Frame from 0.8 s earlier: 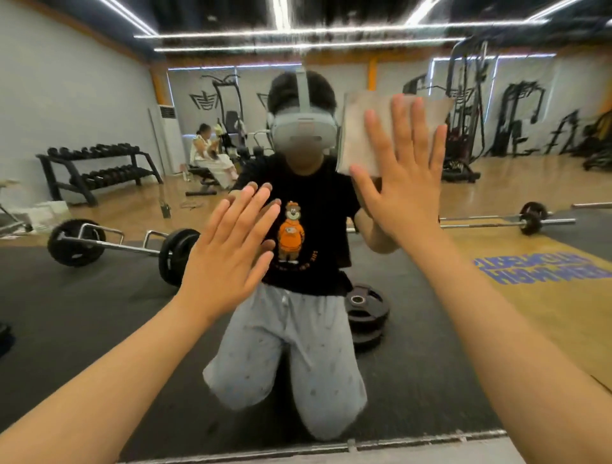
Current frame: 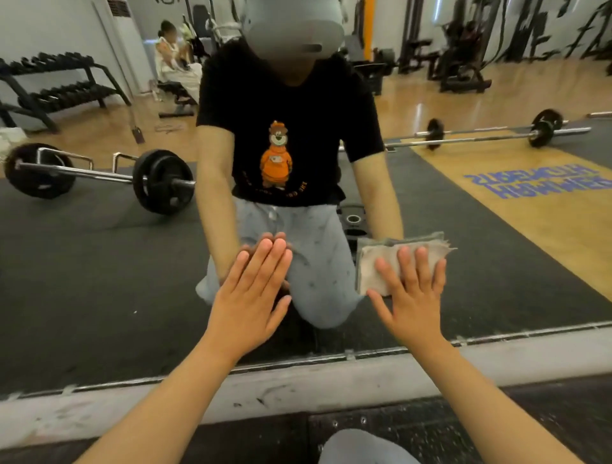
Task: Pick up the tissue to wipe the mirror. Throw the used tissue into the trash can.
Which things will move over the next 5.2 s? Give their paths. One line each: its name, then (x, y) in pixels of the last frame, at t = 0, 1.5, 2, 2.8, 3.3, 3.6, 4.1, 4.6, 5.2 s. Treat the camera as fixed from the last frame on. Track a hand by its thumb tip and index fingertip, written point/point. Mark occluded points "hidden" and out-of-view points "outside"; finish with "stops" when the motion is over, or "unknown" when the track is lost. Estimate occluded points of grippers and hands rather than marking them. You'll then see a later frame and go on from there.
folded white tissue: (402, 267) (277, 205) hidden hidden hidden hidden hidden hidden hidden
left hand: (287, 288)/(287, 242) (197, 281)/(149, 181) unknown
right hand: (369, 282)/(379, 249) (308, 196)/(276, 187) unknown

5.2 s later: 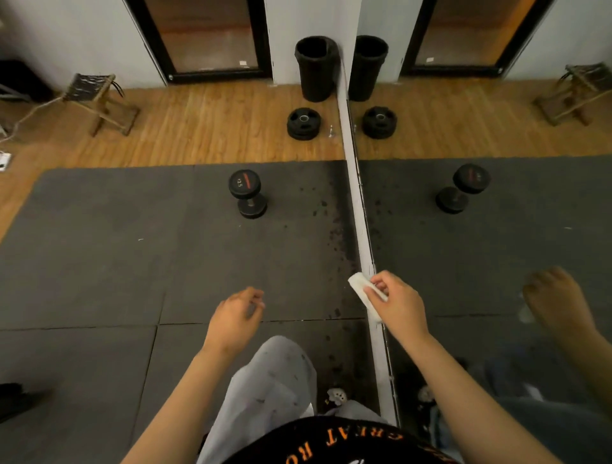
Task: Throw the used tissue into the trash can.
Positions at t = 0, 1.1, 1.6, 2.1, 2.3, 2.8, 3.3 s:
folded white tissue: (367, 294) (321, 86) (312, 34) outside outside outside (291, 8)
left hand: (257, 305)/(259, 298) (255, 89)/(257, 97) (269, 34)/(271, 37) outside outside outside (285, 5)/(286, 9)
right hand: (366, 291)/(372, 289) (322, 84)/(324, 83) (311, 32)/(314, 30) outside outside outside (300, 8)/(298, 5)

